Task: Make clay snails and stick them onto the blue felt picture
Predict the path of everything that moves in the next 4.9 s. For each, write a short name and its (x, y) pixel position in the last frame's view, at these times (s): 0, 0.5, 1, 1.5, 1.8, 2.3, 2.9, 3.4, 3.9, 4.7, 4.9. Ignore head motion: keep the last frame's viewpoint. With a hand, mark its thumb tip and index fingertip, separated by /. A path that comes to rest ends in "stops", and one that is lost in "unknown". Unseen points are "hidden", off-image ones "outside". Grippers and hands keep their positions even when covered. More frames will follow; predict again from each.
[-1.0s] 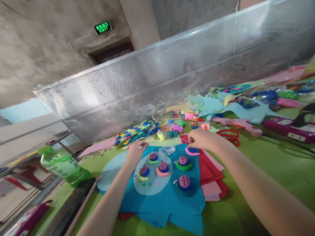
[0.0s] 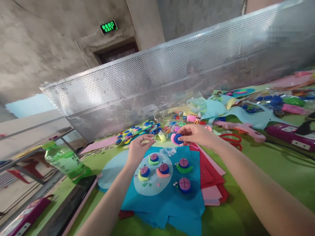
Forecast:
pink clay snail with blue bottle-cap shell: (178, 139) (167, 151) (168, 163) (168, 169) (168, 169) stops
left hand: (155, 141)/(153, 142) (150, 146)/(149, 147) (155, 153)/(155, 154) (157, 155)/(160, 155) (157, 156)/(154, 159) (159, 155)/(162, 155) (160, 156)/(164, 155) (159, 157)/(164, 155) (162, 158)/(164, 152) (160, 155)/(162, 156) (160, 155)/(162, 156)
right hand: (177, 139)/(177, 137) (166, 153)/(165, 149) (167, 164)/(165, 158) (168, 170)/(167, 153) (168, 170)/(165, 144) (168, 169)/(166, 135) (168, 166)/(166, 133) (168, 167)/(166, 134) (168, 165)/(166, 133) (168, 167)/(165, 136) (168, 168)/(164, 138)

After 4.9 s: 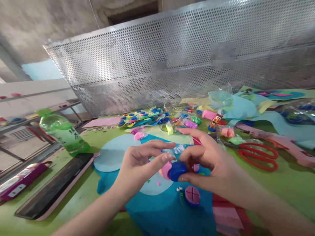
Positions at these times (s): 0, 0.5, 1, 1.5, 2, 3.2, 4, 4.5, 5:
pink clay snail with blue bottle-cap shell: (175, 171) (176, 172) (179, 167) (216, 164) stops
left hand: (170, 156)/(174, 159) (172, 157)/(173, 159) (156, 139)/(167, 141) (166, 141)/(174, 147) (166, 142)/(173, 148) (177, 159)/(179, 156) (169, 148)/(172, 148) (173, 148)/(173, 151) (175, 151)/(175, 149)
right hand: (179, 177)/(178, 133) (178, 177)/(178, 132) (183, 169)/(180, 132) (212, 159)/(215, 155) (206, 141)/(204, 142) (179, 155)/(179, 153) (185, 140)/(187, 143) (192, 140)/(187, 139) (198, 137)/(192, 136)

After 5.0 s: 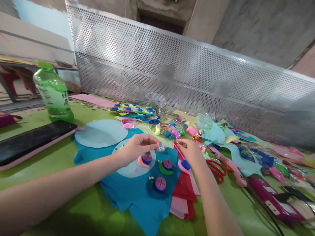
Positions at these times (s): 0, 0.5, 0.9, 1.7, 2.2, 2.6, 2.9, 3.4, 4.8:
pink clay snail with blue bottle-cap shell: (185, 166) (185, 166) (185, 166) (183, 164) (182, 165) (179, 151) (176, 153) (173, 154) (172, 160)
left hand: (160, 145)/(159, 145) (160, 143)/(159, 148) (159, 143)/(157, 148) (160, 146)/(161, 149) (161, 148)/(163, 149) (161, 149)/(159, 148) (161, 146)/(159, 150) (161, 146)/(161, 149) (161, 151)/(159, 152)
right hand: (179, 144)/(175, 141) (180, 147)/(175, 138) (185, 158)/(194, 165) (183, 153)/(191, 160) (182, 161)/(184, 156) (183, 151)/(183, 145) (180, 153)/(180, 146) (177, 154)/(176, 148) (176, 164)/(177, 153)

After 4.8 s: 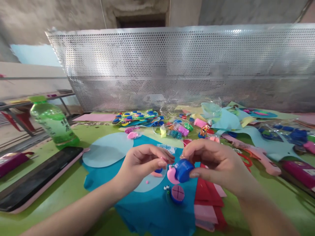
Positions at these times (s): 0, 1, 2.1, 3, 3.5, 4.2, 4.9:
pink clay snail with blue bottle-cap shell: (181, 172) (180, 174) (180, 174) (179, 170) (180, 165) (178, 167) (176, 169)
left hand: (167, 161)/(166, 162) (169, 161)/(171, 162) (170, 164)/(172, 168) (160, 152)/(174, 166) (173, 168)/(174, 163) (173, 165)/(173, 159) (170, 161)/(169, 166)
right hand: (187, 174)/(186, 160) (186, 177)/(185, 161) (188, 177)/(188, 156) (186, 175)/(188, 153) (184, 169)/(188, 150) (182, 169)/(182, 148) (180, 172)/(179, 150)

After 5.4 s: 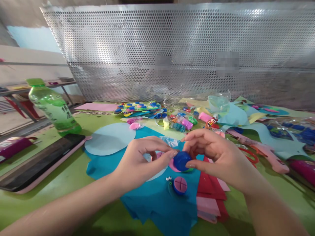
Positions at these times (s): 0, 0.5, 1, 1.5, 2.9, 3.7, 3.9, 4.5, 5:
pink clay snail with blue bottle-cap shell: (181, 161) (181, 161) (180, 161) (182, 158) (193, 149) (181, 148) stops
left hand: (174, 153)/(177, 157) (174, 151)/(177, 140) (173, 150)/(174, 134) (173, 149)/(172, 136) (163, 136)/(166, 134) (176, 151)/(171, 133) (176, 150)/(169, 132) (175, 150)/(169, 132) (172, 143)/(167, 130)
right hand: (186, 163)/(185, 141) (185, 162)/(185, 141) (185, 163)/(184, 142) (186, 159)/(186, 139) (195, 144)/(196, 143) (188, 146)/(186, 133) (187, 147)/(186, 132) (187, 146)/(185, 133) (189, 142)/(188, 131)

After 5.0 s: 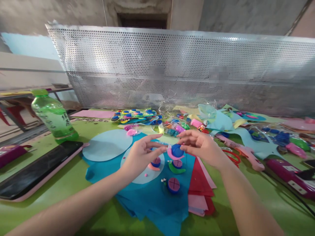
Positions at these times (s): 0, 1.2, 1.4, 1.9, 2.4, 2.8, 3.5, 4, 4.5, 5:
pink clay snail with blue bottle-cap shell: (176, 152) hidden hidden hidden hidden hidden (195, 159) stops
small clear plastic bag of craft eyes: hidden (160, 145) (161, 144) (165, 141) (167, 142) (167, 143) (166, 143) (167, 145) (168, 145) (168, 147)
left hand: (166, 146)/(162, 135) (153, 142)/(160, 136) (154, 143)/(158, 135) (159, 140)/(158, 137) (160, 142)/(158, 137) (161, 144)/(161, 140) (161, 144)/(160, 145) (158, 144)/(154, 140) (163, 147)/(166, 150) (161, 154)/(166, 160)
right hand: (181, 145)/(180, 136) (168, 149)/(166, 140) (169, 149)/(166, 139) (173, 146)/(170, 140) (174, 146)/(171, 140) (175, 146)/(171, 140) (174, 145)/(170, 138) (174, 148)/(175, 143) (178, 144)/(179, 143) (177, 145)/(177, 144)

